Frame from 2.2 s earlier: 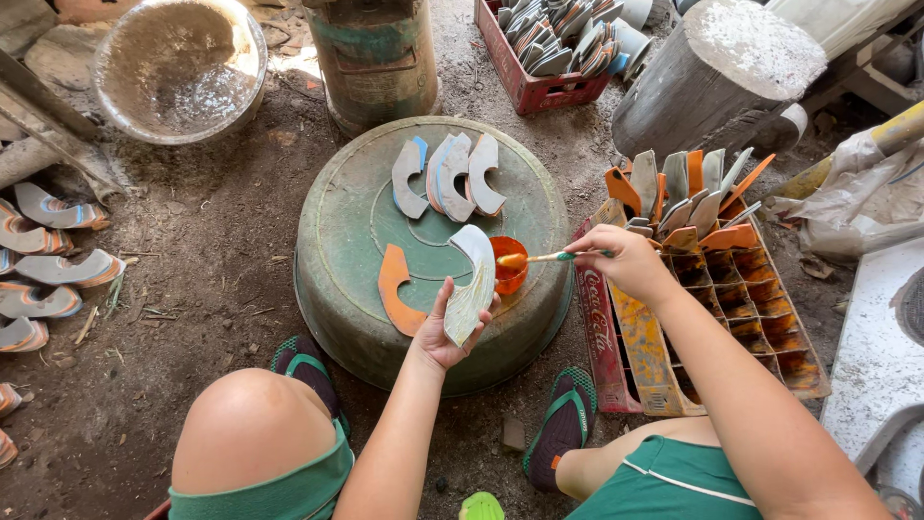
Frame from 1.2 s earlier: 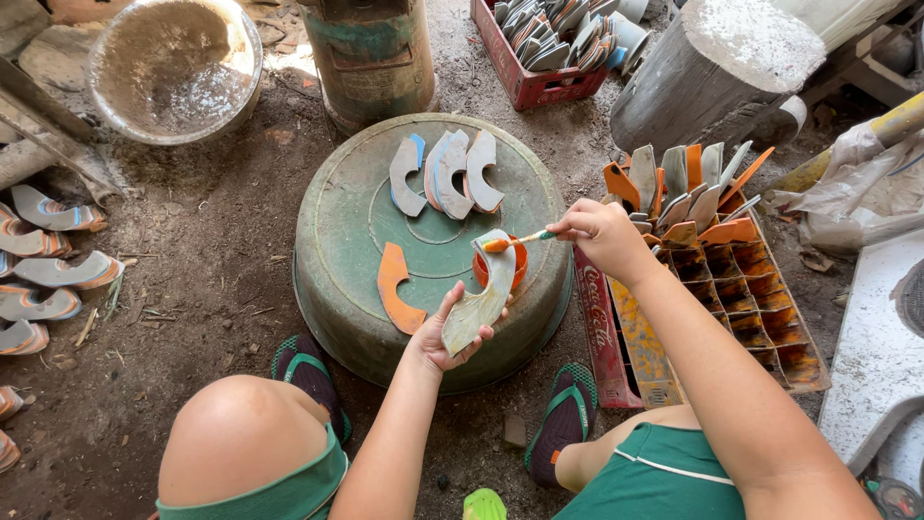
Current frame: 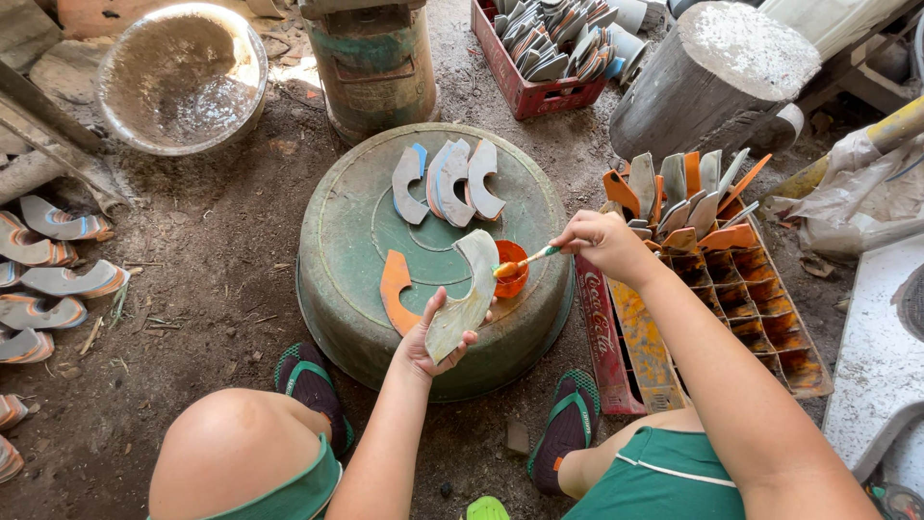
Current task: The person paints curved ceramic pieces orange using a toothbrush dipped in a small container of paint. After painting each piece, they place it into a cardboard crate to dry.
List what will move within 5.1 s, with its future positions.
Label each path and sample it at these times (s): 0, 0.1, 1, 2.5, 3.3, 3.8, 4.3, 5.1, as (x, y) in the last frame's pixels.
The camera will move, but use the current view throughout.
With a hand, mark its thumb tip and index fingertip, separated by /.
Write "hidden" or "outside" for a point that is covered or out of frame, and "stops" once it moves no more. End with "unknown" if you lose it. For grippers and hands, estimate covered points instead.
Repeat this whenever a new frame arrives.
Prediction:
curved grey ceramic piece: (475, 295) (478, 295) (467, 293) (437, 275) (437, 276) (436, 271) (417, 273) (481, 304)
paint-stained toothbrush: (537, 256) (539, 246) (508, 264) (491, 285) (479, 295) (495, 274) (494, 309) (535, 225)
left hand: (438, 287)/(488, 297) (440, 289)/(491, 300) (436, 287)/(477, 296) (416, 282)/(451, 274) (414, 282)/(451, 271) (414, 281)/(448, 267) (396, 277)/(426, 264) (449, 300)/(494, 303)
right hand: (570, 246)/(556, 242) (573, 237)/(557, 233) (537, 258)/(528, 257) (521, 290)/(511, 281) (509, 300)/(496, 291) (524, 279)/(513, 270) (526, 308)/(513, 303) (564, 233)/(555, 223)

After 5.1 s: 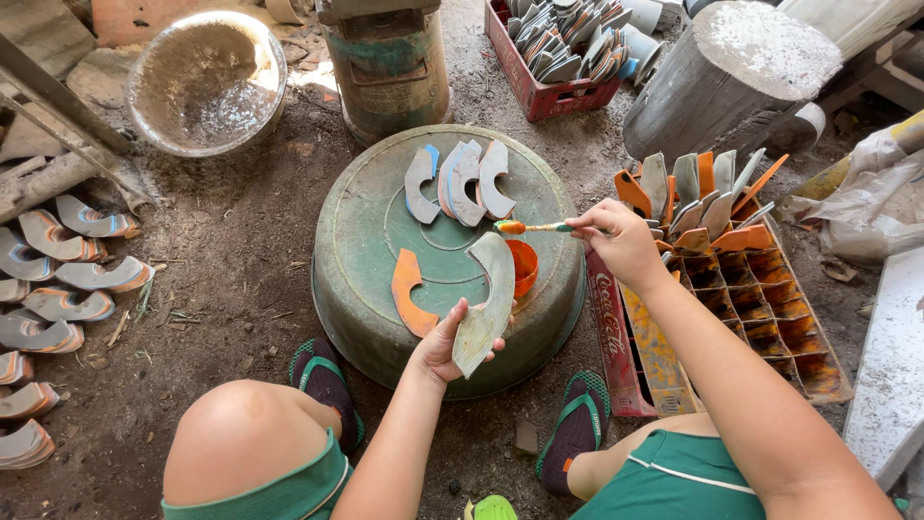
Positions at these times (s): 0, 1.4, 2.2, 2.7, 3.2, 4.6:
curved grey ceramic piece: (492, 303) (680, 224) hidden hidden hidden (706, 262)
left hand: (460, 298)/(505, 303) (631, 210)/(685, 161) (704, 261)/(761, 260) (701, 263)/(752, 258) (712, 268)/(768, 268) (689, 256)/(703, 243)
right hand: (576, 235)/(568, 225) (771, 235)/(775, 227) (717, 281)/(727, 282) (715, 282)/(723, 278) (721, 271)/(720, 263) (714, 275)/(716, 270)

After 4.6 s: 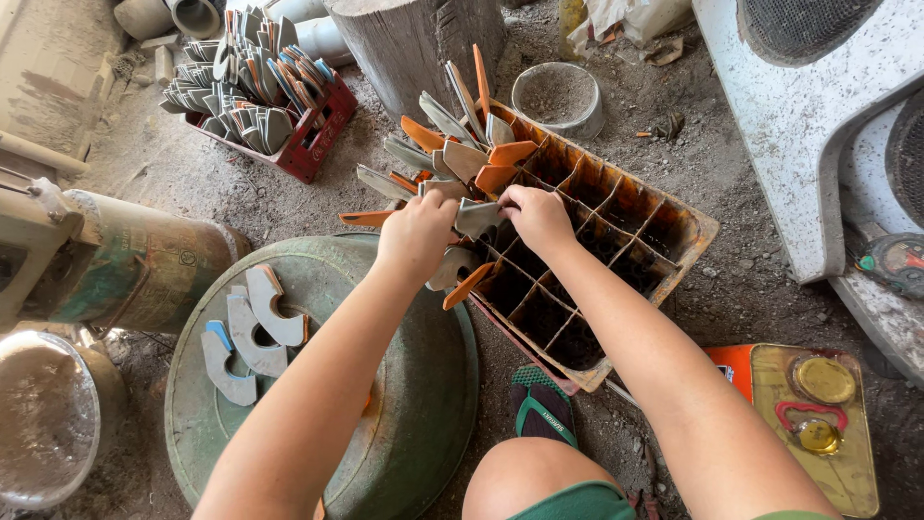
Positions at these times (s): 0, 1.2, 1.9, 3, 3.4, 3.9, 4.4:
curved grey ceramic piece: (478, 218) (484, 212) (460, 236) (474, 230) stops
left hand: (449, 238)/(447, 216) (475, 207)/(468, 193) (447, 237)/(438, 219) (447, 238)/(440, 237) (447, 238)/(440, 235) (457, 234)/(453, 235) (435, 220)/(435, 214)
right hand: (504, 212)/(502, 206) (484, 228)/(491, 198) (470, 237)/(466, 220) (505, 223)/(501, 203) (495, 221)/(499, 215) (500, 214)/(506, 215) (509, 209)/(508, 212)

